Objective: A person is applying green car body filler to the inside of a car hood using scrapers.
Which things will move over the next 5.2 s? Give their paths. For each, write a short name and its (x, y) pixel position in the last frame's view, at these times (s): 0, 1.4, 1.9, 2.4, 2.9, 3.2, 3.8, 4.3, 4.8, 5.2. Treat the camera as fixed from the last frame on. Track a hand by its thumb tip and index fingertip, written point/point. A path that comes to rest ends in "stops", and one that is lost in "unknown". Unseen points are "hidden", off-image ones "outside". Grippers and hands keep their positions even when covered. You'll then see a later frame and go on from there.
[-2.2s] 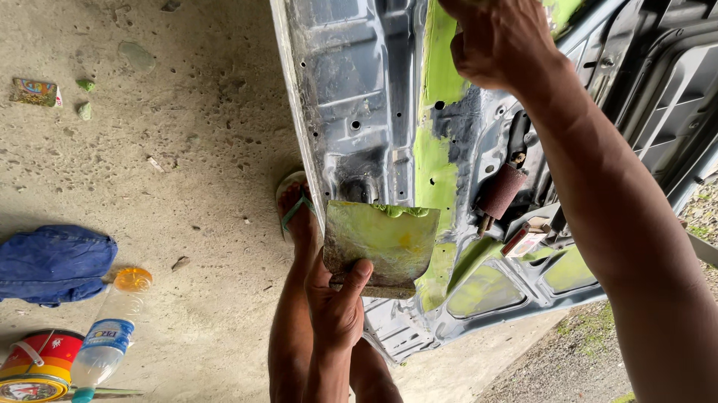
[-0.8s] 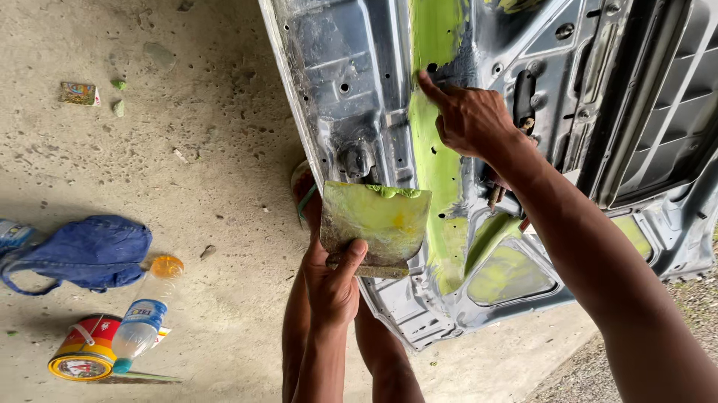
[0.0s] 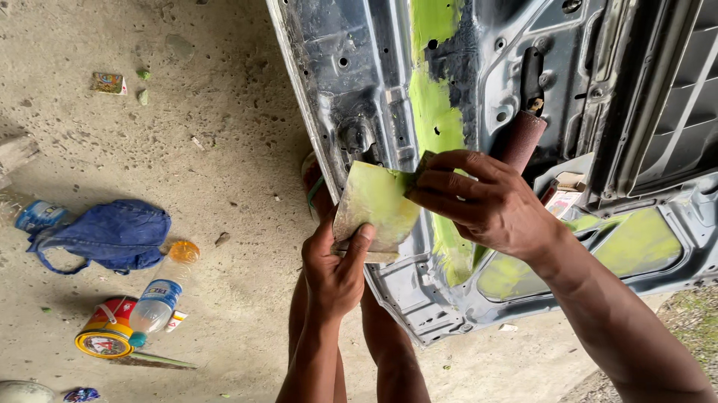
wide scraper with green filler and a yellow spot: (378, 209) (324, 170) (311, 158) (312, 162) (319, 164) (322, 167) (400, 183) (394, 194) (359, 192) (348, 189)
small patterned card spreader: (424, 166) (443, 58) (434, 52) (424, 49) (416, 50) (413, 52) (464, 163) (485, 169) (456, 101) (435, 50)
left hand: (371, 234)/(367, 214) (317, 193)/(302, 173) (304, 182)/(288, 162) (305, 185)/(290, 164) (313, 186)/(297, 165) (316, 188)/(300, 167) (391, 198)/(382, 178) (381, 212)/(367, 181) (348, 209)/(335, 186) (334, 205)/(322, 180)
right hand: (431, 192)/(420, 203) (449, 73)/(445, 71) (439, 69)/(432, 51) (423, 76)/(423, 50) (420, 81)/(416, 54) (420, 81)/(413, 59) (471, 160)/(460, 162) (484, 178)/(476, 176) (463, 110)/(462, 93) (429, 67)/(428, 49)

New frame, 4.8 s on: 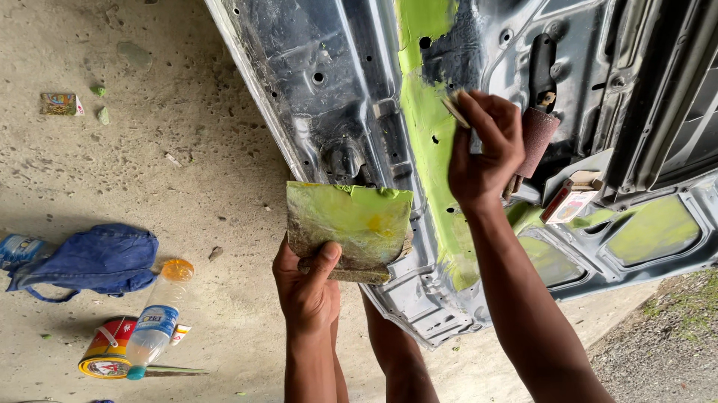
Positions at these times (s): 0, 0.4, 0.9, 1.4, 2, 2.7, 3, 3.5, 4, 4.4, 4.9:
wide scraper with green filler and a yellow spot: (348, 229) (335, 225) (333, 223) (340, 223) (343, 224) (349, 226) stops
small patterned card spreader: (454, 112) (425, 51) (421, 58) (420, 52) (420, 49) (420, 52) (420, 53) (421, 67) (423, 72) (420, 49) (420, 60)
left hand: (337, 251)/(320, 224) (320, 247)/(304, 216) (319, 245)/(305, 214) (326, 246)/(311, 214) (328, 246)/(311, 207) (334, 247)/(317, 206) (335, 249)/(316, 207) (334, 250)/(315, 208) (334, 250)/(314, 209) (332, 249)/(313, 208) (334, 249)/(318, 212)
right hand: (464, 120)/(462, 104) (419, 70)/(417, 53) (422, 71)/(413, 58) (418, 73)/(410, 56) (416, 73)/(406, 55) (417, 72)/(402, 53) (418, 72)/(401, 53) (422, 82)/(404, 66) (418, 89)/(412, 73) (418, 67)/(404, 47) (420, 77)/(404, 60)

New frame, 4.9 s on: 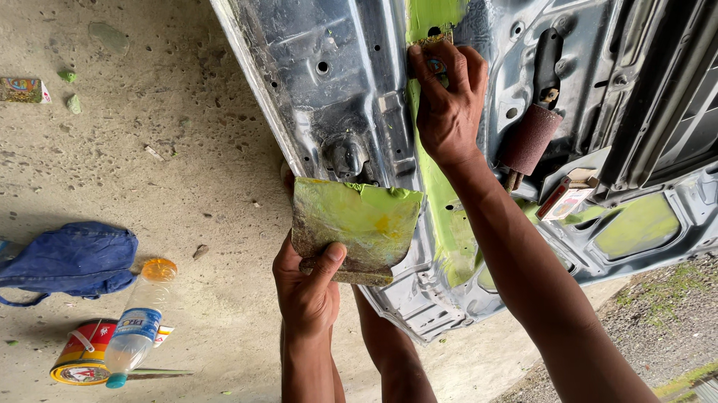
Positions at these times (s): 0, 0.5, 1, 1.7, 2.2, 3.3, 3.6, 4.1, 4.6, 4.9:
wide scraper with green filler and a yellow spot: (356, 228) (355, 228) (392, 237) (361, 226) (361, 226) (359, 223) (358, 222) (358, 222) (402, 257) (445, 303)
small patterned card spreader: (431, 52) (434, 70) (461, 202) (439, 131) (425, 87) (426, 51) (421, 47) (418, 51) (507, 205) (591, 312)
left hand: (340, 252)/(321, 212) (340, 253)/(320, 213) (377, 251)/(357, 217) (345, 251)/(326, 212) (346, 250)/(321, 205) (344, 247)/(314, 196) (342, 245)/(322, 202) (341, 246)/(316, 198) (388, 279)/(355, 236) (431, 325)/(411, 288)
right hand: (429, 70)/(415, 51) (425, 86)/(416, 78) (468, 224)/(448, 219) (446, 123)/(428, 71) (439, 85)/(413, 30) (435, 64)/(433, 78) (432, 57)/(438, 77) (424, 63)/(412, 70) (516, 204)/(498, 196) (578, 306)/(556, 291)

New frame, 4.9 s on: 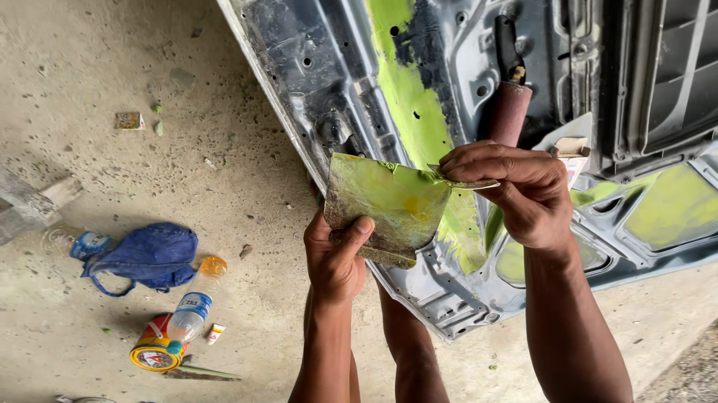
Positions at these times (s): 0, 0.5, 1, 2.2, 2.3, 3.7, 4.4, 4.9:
wide scraper with green filler and a yellow spot: (385, 207) (464, 278) (476, 338) (325, 334) (320, 332) (353, 326) (346, 397) (377, 367)
wide scraper with a thick crusted grip: hidden hidden (427, 272) (427, 272) (427, 272) (439, 298) (474, 323) outside
small patterned card spreader: (469, 181) (587, 249) (598, 321) (496, 250) (496, 242) (491, 209) stops
left hand: (376, 225)/(357, 195) (462, 300)/(438, 262) (463, 356)/(443, 320) (326, 374)/(290, 330) (319, 369)/(287, 328) (349, 366)/(336, 339) outside/(356, 394) (350, 388)/(356, 336)
right hand: (474, 189)/(460, 183) (581, 254)/(568, 243) (578, 318)/(570, 306) (494, 255)/(494, 256) (497, 249)/(497, 250) (434, 296)/(446, 278) (478, 318)/(479, 282) (496, 376)/(491, 345)

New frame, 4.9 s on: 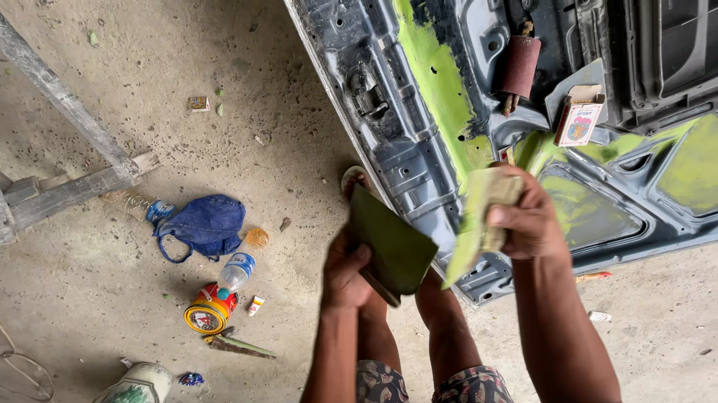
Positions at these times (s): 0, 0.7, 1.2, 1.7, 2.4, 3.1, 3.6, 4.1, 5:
wide scraper with green filler and a yellow spot: (390, 244) (357, 210) (381, 290) hidden hidden hidden hidden hidden outside
wide scraper with a thick crusted grip: (480, 222) (524, 155) outside hidden hidden hidden hidden hidden outside
left hand: (367, 255)/(374, 222) (350, 237)/(345, 222) (357, 322)/(350, 280) unknown
right hand: (487, 220)/(484, 200) (529, 167)/(535, 143) (699, 260)/outside unknown

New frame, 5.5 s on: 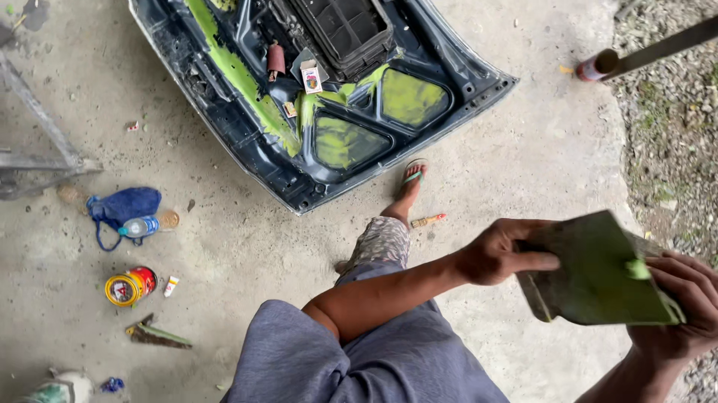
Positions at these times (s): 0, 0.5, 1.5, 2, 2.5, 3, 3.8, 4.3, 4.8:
wide scraper with green filler and a yellow spot: (589, 271) (707, 16) outside outside outside outside outside outside outside
wide scraper with a thick crusted grip: (662, 280) outside outside outside outside outside outside outside outside
left hand: (552, 267)/(573, 244) (675, 32)/outside outside outside outside outside outside outside outside

